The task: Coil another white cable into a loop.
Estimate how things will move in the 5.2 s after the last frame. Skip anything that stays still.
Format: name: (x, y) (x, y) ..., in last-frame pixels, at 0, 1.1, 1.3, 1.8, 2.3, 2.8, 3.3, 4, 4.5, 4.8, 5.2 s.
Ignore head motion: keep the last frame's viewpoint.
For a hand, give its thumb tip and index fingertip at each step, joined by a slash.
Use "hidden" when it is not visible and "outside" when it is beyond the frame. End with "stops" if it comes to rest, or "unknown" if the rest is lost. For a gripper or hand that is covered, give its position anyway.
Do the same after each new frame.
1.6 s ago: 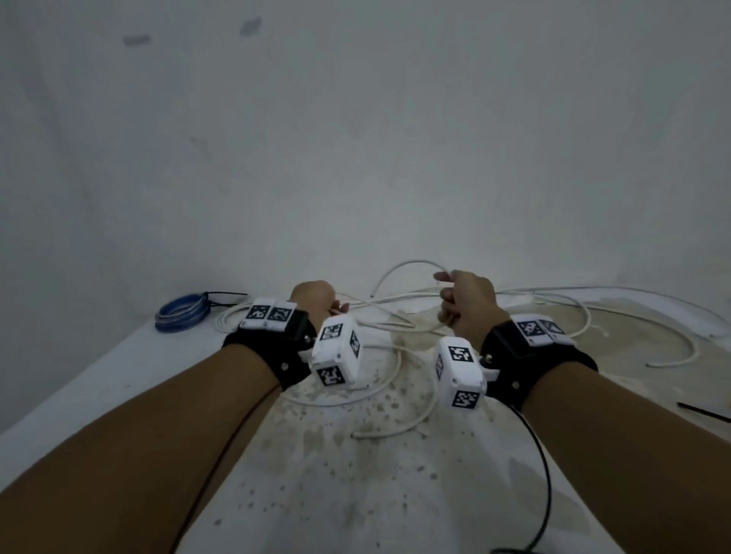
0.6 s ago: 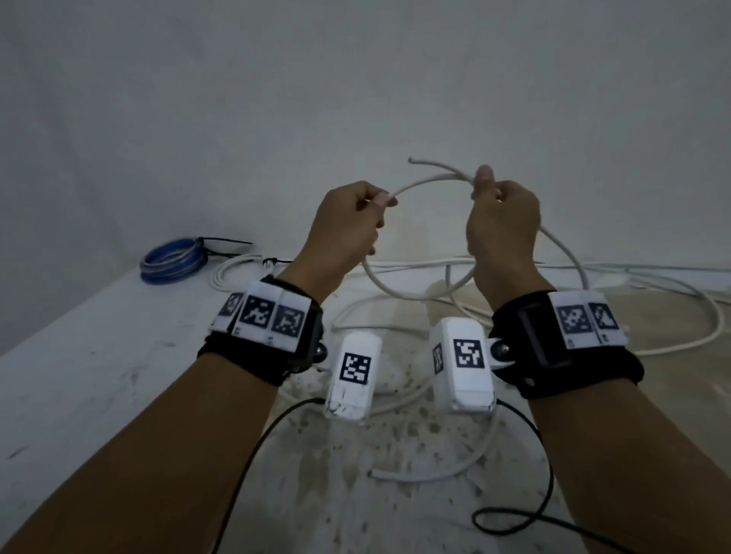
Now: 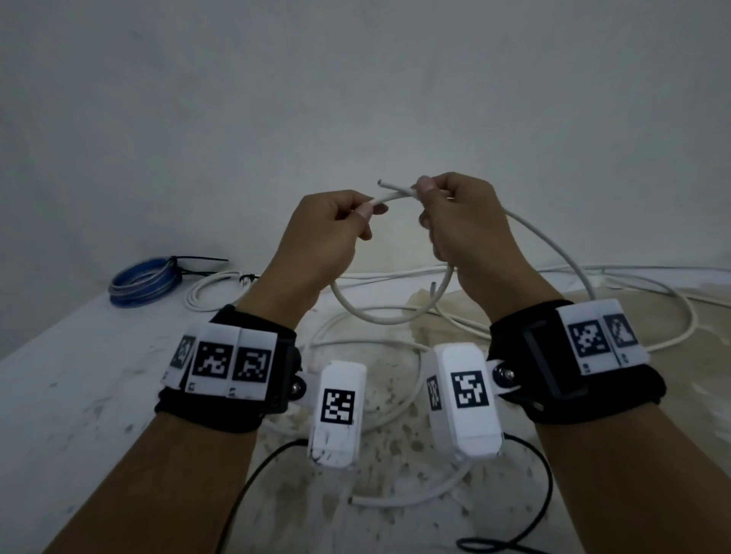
white cable: (393, 258) (372, 260) (371, 258) (373, 258) (361, 247) (369, 250) (373, 255) (377, 259) (389, 258) (440, 172) (588, 88)
left hand: (368, 200)/(388, 208) (370, 177)/(377, 205) (371, 173)/(376, 199) (365, 170)/(373, 195) (346, 157)/(355, 190) (376, 164)/(379, 190) (378, 172)/(379, 197) (379, 178)/(388, 206) (375, 175)/(385, 206) (375, 209)/(378, 265) (477, 231)/(500, 227)
right hand: (423, 174)/(410, 193) (392, 181)/(380, 211) (399, 189)/(381, 213) (397, 191)/(381, 209) (398, 187)/(380, 202) (380, 179)/(387, 207) (387, 192)/(381, 228) (399, 201)/(389, 229) (399, 188)/(398, 228) (494, 102)/(476, 142) outside/(696, 13)

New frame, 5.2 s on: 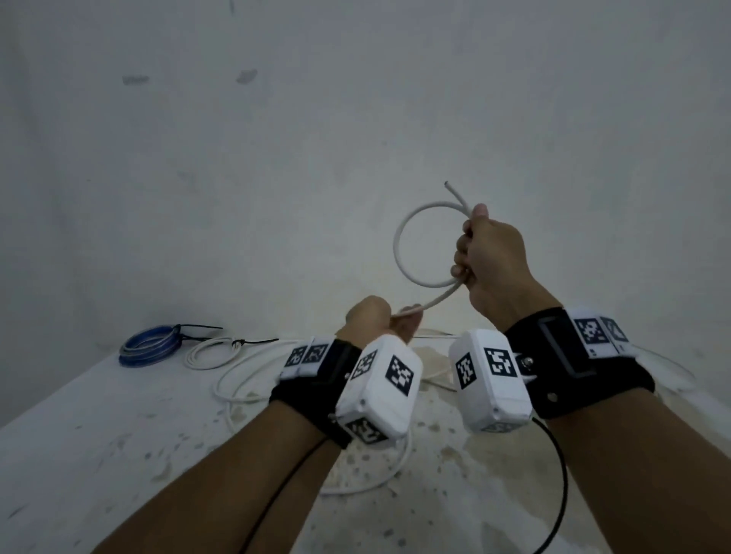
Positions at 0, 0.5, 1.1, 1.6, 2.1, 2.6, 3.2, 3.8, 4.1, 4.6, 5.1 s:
white cable: (434, 246) (413, 263) (325, 280) (330, 289) (334, 293) (333, 293) (348, 289) (346, 270) (335, 280) (330, 293) (327, 302)
left hand: (394, 309)/(403, 307) (368, 244)/(394, 250) (303, 238)/(310, 246) (324, 242)/(345, 247) (335, 237)/(342, 251) (337, 234)/(343, 248) (345, 262)/(327, 245) (290, 271)/(306, 276) (288, 247)/(307, 256) (295, 253)/(313, 264) (284, 260)/(306, 271)
right hand: (481, 203)/(464, 225) (466, 225)/(449, 252) (361, 248)/(353, 274) (360, 251)/(352, 279) (397, 250)/(402, 265) (369, 258)/(376, 278) (384, 254)/(373, 279) (395, 256)/(376, 273) (378, 268)/(364, 288) (366, 269)/(358, 290) (354, 280)/(356, 301)

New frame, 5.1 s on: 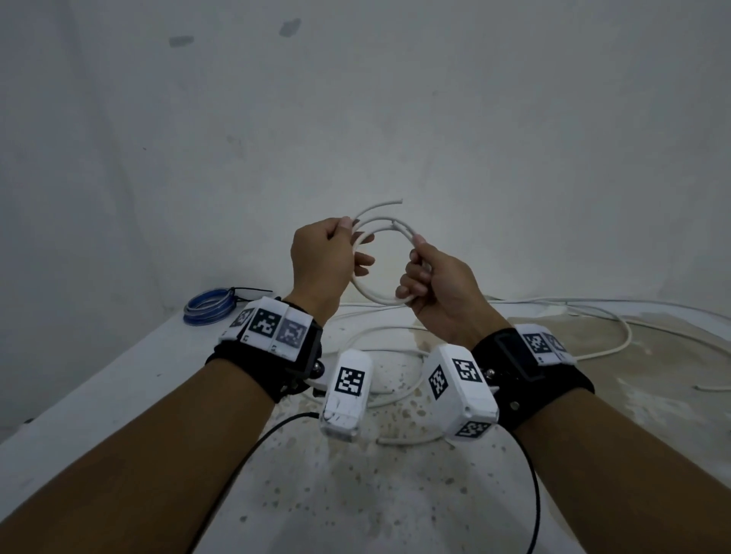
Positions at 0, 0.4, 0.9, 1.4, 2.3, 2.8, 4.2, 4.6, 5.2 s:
white cable: (386, 260) (384, 265) (394, 266) (383, 283) (391, 270) (382, 275) (378, 311) (391, 310) (406, 314)
left hand: (343, 218)/(363, 229) (326, 218)/(345, 231) (342, 224)/(362, 243) (375, 234)/(390, 237) (354, 237)/(373, 237) (351, 234)/(364, 241) (389, 251)/(383, 267) (387, 253)/(387, 269) (408, 257)/(406, 276)
right hand: (413, 238)/(416, 258) (417, 247)/(412, 266) (430, 249)/(425, 270) (406, 255)/(410, 275) (426, 239)/(419, 260) (414, 246)/(400, 259) (392, 269)/(391, 284) (409, 259)/(402, 285) (437, 252)/(416, 290)

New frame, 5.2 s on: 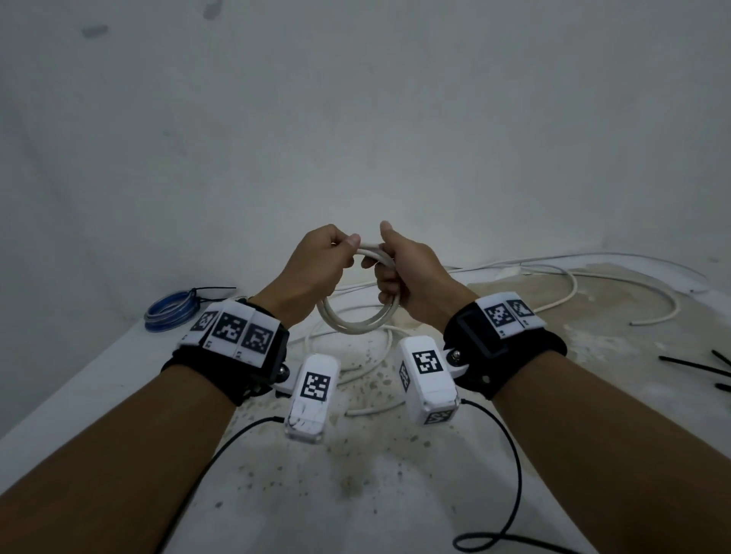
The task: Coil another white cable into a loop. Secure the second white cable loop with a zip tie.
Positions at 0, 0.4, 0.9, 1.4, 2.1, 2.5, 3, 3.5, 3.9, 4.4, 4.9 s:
white cable: (358, 289) (437, 312) (522, 344) (526, 346) (507, 344) (465, 321) (324, 310) (337, 285) (333, 282) (328, 282) (324, 283)
black zip tie: hidden hidden hidden outside (653, 344) (474, 287) (343, 268) (339, 239) (337, 251) (336, 246) (321, 252)
left hand: (353, 233)/(354, 251) (443, 256)/(437, 272) (537, 282)/(532, 300) (541, 283)/(535, 301) (518, 284)/(513, 299) (470, 262)/(463, 280) (322, 262)/(315, 274) (324, 241)/(330, 242) (326, 241)/(334, 252) (321, 238)/(330, 247) (314, 242)/(322, 249)
right hand: (380, 225)/(364, 264) (474, 253)/(463, 286) outside outside (685, 324)/(696, 323) (484, 267)/(479, 262) (342, 264)/(339, 260) (338, 246)/(335, 245) (346, 245)/(345, 235) (330, 217)/(331, 233) (322, 235)/(316, 232)

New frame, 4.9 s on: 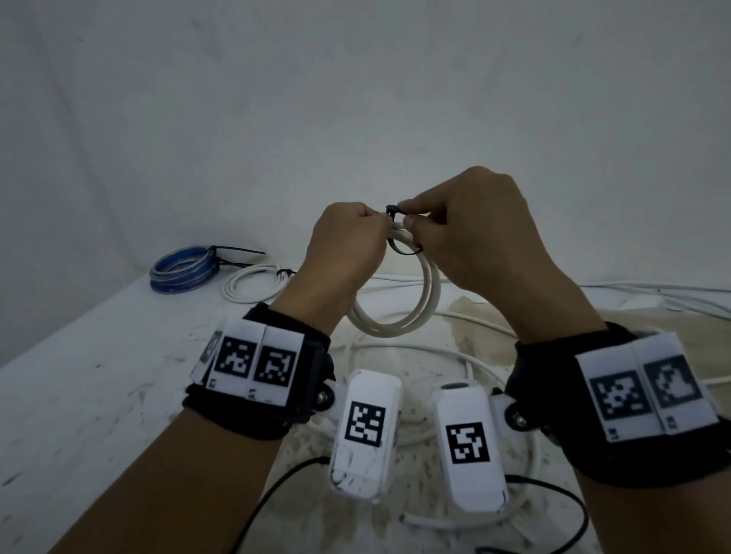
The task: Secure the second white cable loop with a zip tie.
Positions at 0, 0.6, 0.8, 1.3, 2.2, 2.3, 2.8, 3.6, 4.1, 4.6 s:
white cable: (392, 283) (387, 285) (388, 287) (396, 284) (435, 302) (426, 297) (436, 294) (442, 298) (445, 293) (433, 282)
black zip tie: (399, 234) (406, 233) (415, 237) (424, 242) (456, 226) (446, 213) (461, 208) (457, 188) (453, 175) (437, 206)
left hand: (388, 215)/(399, 228) (389, 216)/(400, 231) (408, 216)/(415, 230) (419, 217)/(431, 233) (443, 229)/(457, 251) (429, 225)/(446, 243) (439, 218)/(449, 224) (439, 222)/(453, 233) (441, 211)/(447, 233) (425, 202)/(439, 229)
right hand: (406, 207)/(396, 199) (419, 214)/(406, 214) (418, 214)/(417, 221) (415, 198)/(435, 215) (465, 186)/(454, 210) (439, 199)/(445, 216) (455, 201)/(452, 222) (448, 181)/(456, 195) (448, 166)/(454, 184) (437, 189)/(437, 221)

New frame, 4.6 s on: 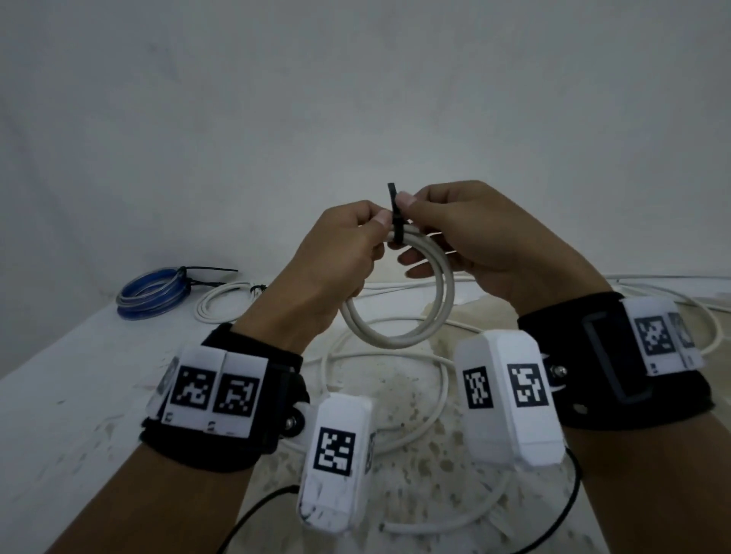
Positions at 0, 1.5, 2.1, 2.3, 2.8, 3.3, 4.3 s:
white cable: (397, 288) (396, 293) (405, 296) (412, 298) (401, 300) (408, 298) (406, 314)
black zip tie: (396, 214) (400, 185) (406, 190) (411, 188) (409, 208) (413, 193) (421, 219)
left hand: (385, 211)/(399, 236) (386, 211)/(396, 236) (392, 215)/(413, 234) (400, 216)/(423, 236) (398, 213)/(420, 241) (407, 211)/(426, 244) (419, 240)/(423, 276)
right hand: (394, 198)/(397, 228) (390, 201)/(397, 208) (392, 200)/(404, 214) (401, 196)/(412, 210) (399, 199)/(390, 223) (404, 190)/(397, 213) (410, 215)/(405, 236)

